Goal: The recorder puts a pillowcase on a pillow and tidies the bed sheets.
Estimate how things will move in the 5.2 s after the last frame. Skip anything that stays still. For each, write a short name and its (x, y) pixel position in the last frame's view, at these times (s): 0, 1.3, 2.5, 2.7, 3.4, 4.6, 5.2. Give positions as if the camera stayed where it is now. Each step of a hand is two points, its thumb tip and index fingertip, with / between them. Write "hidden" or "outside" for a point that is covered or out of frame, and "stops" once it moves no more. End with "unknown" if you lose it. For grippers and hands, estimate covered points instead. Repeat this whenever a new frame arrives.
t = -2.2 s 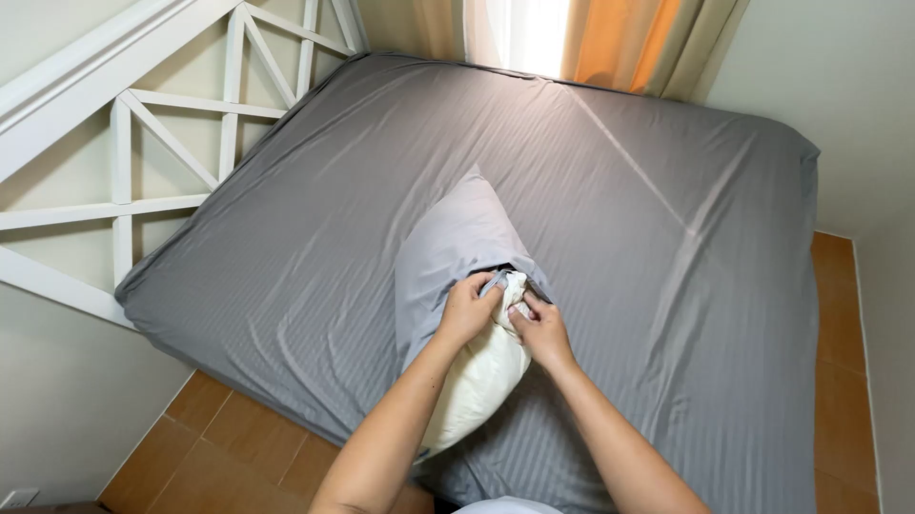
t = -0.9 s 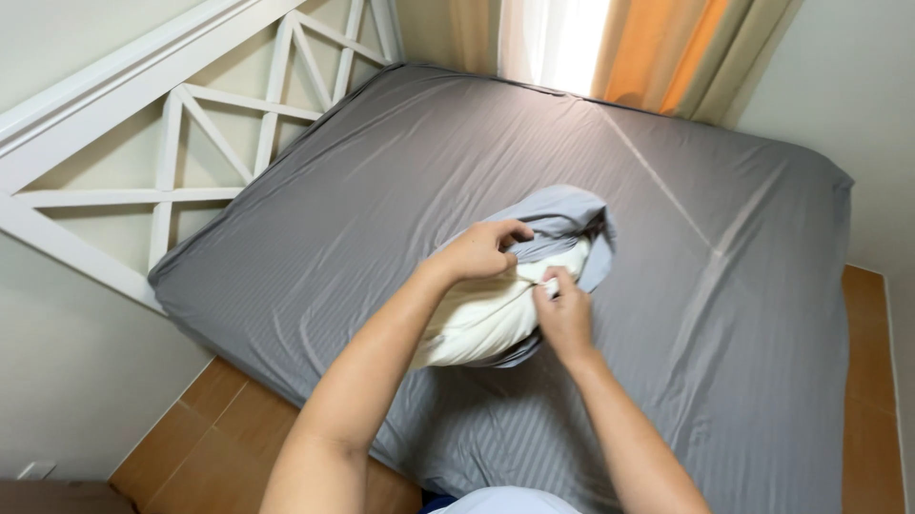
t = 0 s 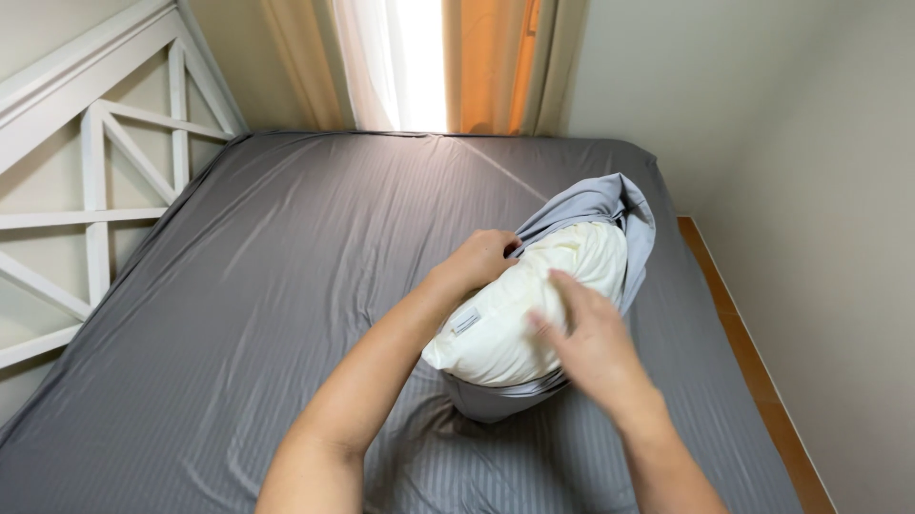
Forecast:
grey pillowcase: (565, 286) (492, 281) (493, 280) (495, 278) (493, 281) (494, 283) (508, 288)
cream pillow: (529, 307) (507, 264) (493, 284) (514, 271) (512, 271) (530, 268) (531, 287)
left hand: (521, 257)/(523, 242) (465, 302)/(462, 281) (420, 258)/(419, 247) (438, 279)/(437, 251) (409, 276)/(395, 263) (427, 267)/(428, 239) (444, 276)/(460, 247)
right hand: (531, 317)/(554, 270) (486, 274)/(499, 260) (471, 341)/(472, 333) (453, 329)/(443, 320) (477, 311)/(463, 300) (504, 333)/(502, 301) (537, 290)/(543, 284)

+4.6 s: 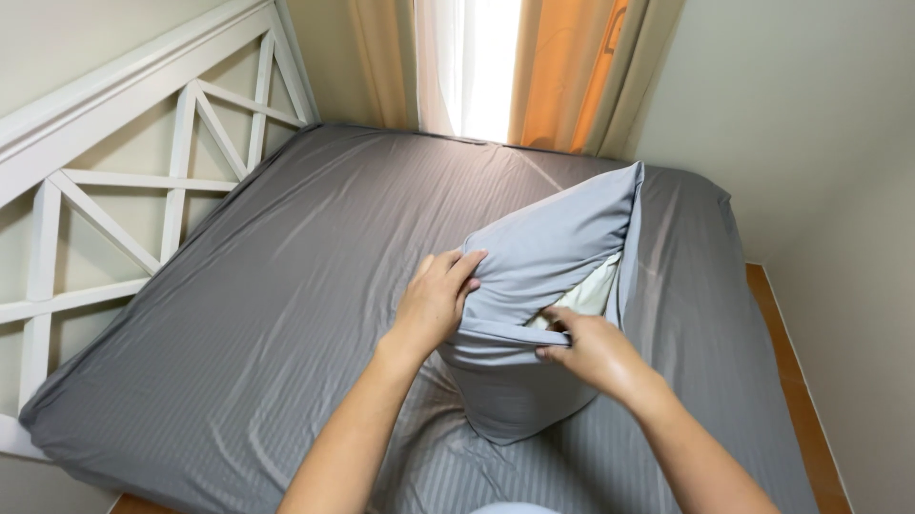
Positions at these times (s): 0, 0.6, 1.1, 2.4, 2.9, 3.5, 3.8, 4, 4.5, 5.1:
grey pillowcase: (540, 307) (553, 313) (548, 298) (562, 306) (525, 305) (577, 221) (563, 307) (555, 383) (546, 377) (546, 416)
cream pillow: (579, 297) (576, 316) (574, 330) hidden hidden hidden hidden hidden hidden hidden
left hand: (478, 281)/(483, 254) (493, 292)/(512, 266) (563, 391)/(543, 359) (506, 317)/(486, 303) (437, 299)/(429, 293) (441, 195)/(435, 196) (452, 282)/(449, 278) (444, 344)/(441, 342) (440, 411)/(434, 429) (434, 435)/(434, 437)
right hand: (542, 358)/(543, 325) (580, 320)/(586, 315) (613, 294)/(612, 298) (662, 284)/(667, 281) (662, 255)/(645, 211) (726, 90)/(713, 89) (649, 360)/(626, 351) (546, 467)/(531, 464) (445, 450)/(443, 452) (624, 437)/(641, 427)

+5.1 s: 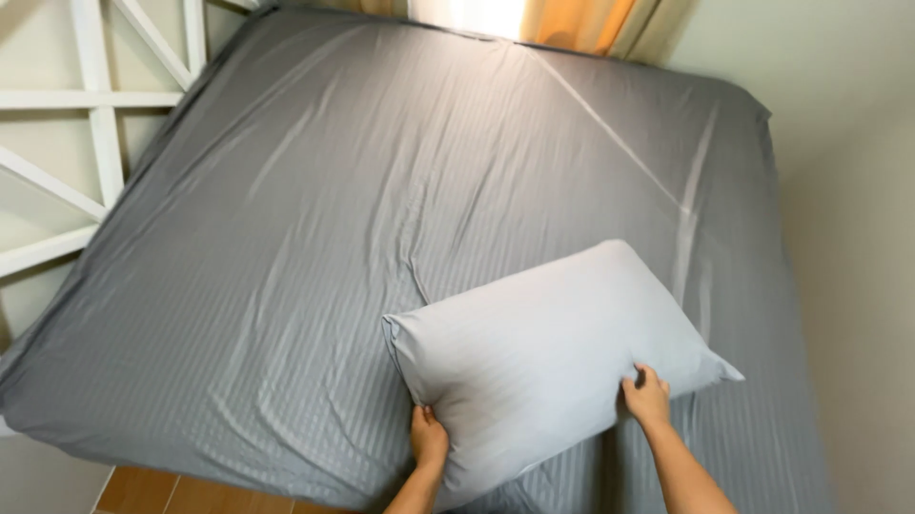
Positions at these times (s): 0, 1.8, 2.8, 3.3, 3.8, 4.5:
grey pillowcase: (543, 364) (399, 303) (384, 282) (354, 278) (220, 210) (176, 121)
left hand: (427, 401)/(425, 399) (332, 344)/(324, 319) (329, 349)/(302, 341) (270, 329)/(267, 339) (123, 244)/(126, 253) (85, 162)/(93, 179)
right hand: (619, 375)/(634, 362) (309, 449)/(307, 454) unknown

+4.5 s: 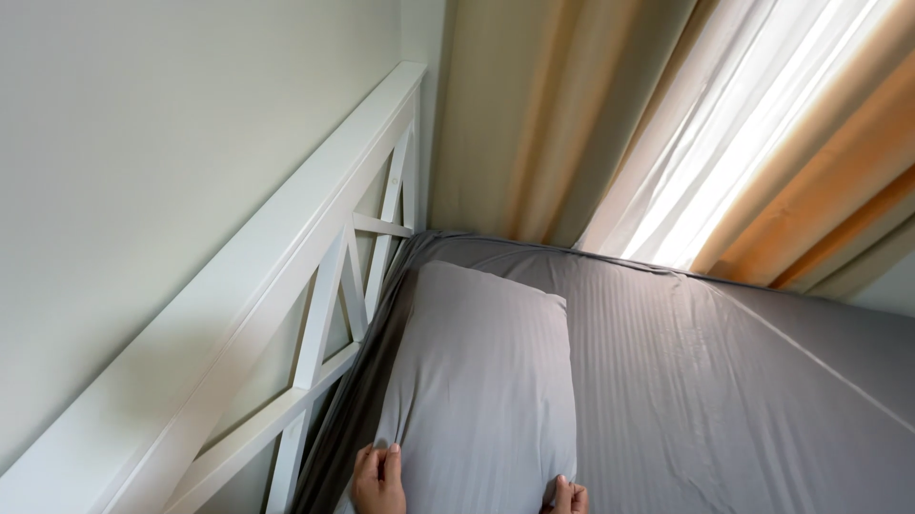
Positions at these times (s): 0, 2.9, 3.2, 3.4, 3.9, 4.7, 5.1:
grey pillowcase: (479, 393) (457, 286) stops

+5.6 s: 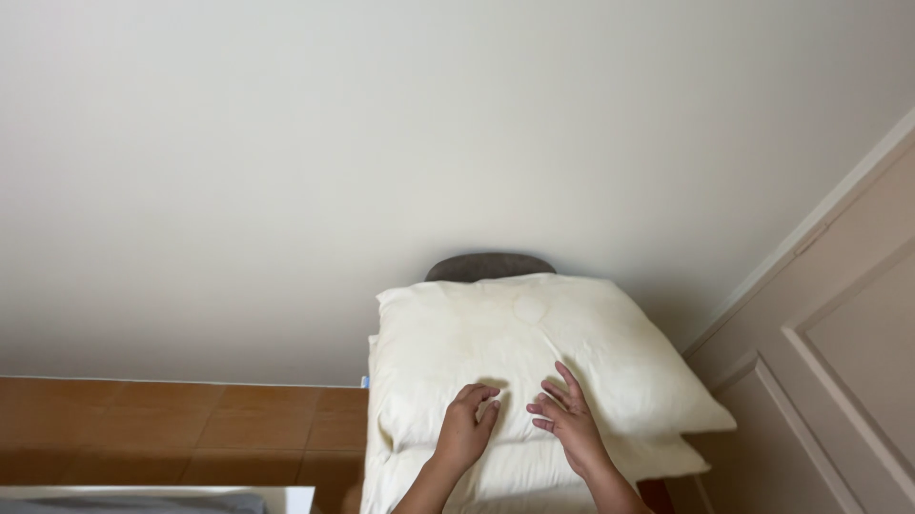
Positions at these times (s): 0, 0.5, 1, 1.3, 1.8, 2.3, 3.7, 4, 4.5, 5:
bare cream pillow: (536, 357) (520, 340) (512, 336) (510, 338) (411, 479) outside outside outside outside outside
left hand: (498, 404)/(497, 392) (526, 355)/(498, 314) (488, 322)/(486, 323) (512, 337)/(507, 351) outside outside unknown
right hand: (542, 398)/(559, 367) (538, 358)/(549, 349) (546, 312)/(525, 344) (531, 344)/(534, 372) (438, 433)/(433, 472) outside outside outside outside outside

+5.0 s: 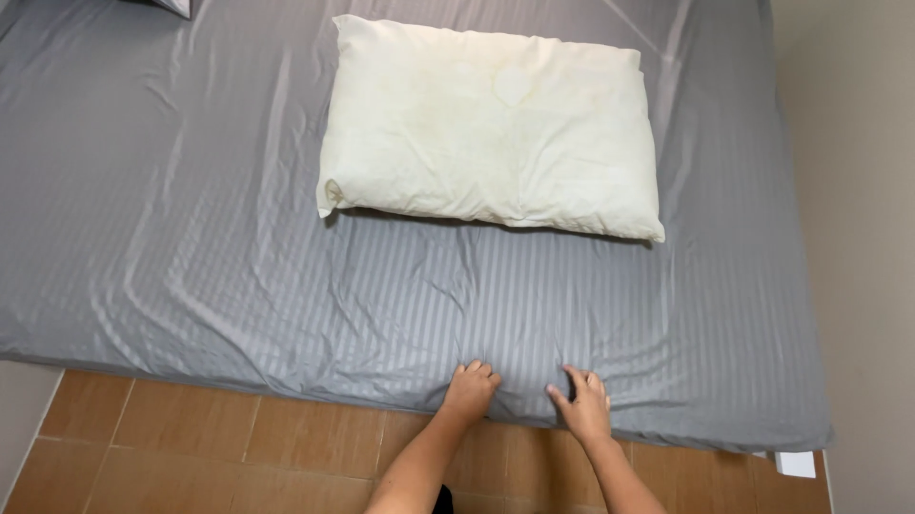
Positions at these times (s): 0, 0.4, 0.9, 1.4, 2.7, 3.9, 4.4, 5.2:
grey striped bed sheet: (415, 243) (413, 261) (347, 255) (267, 181) (193, 122) (238, 137) (262, 126) (286, 136)
left hand: (488, 388)/(496, 385) (484, 392)/(486, 388) (396, 404)/(400, 400) (260, 389)/(263, 382) (59, 294)/(74, 276) (26, 226)/(22, 204) (68, 289)/(73, 285) (74, 297)/(82, 295)
right hand: (553, 394)/(565, 368) (559, 402)/(556, 400) (475, 407)/(479, 401) (316, 360)/(315, 361) (157, 311)/(183, 298) (73, 274)/(79, 278) (158, 316)/(165, 306) (241, 329)/(252, 308)

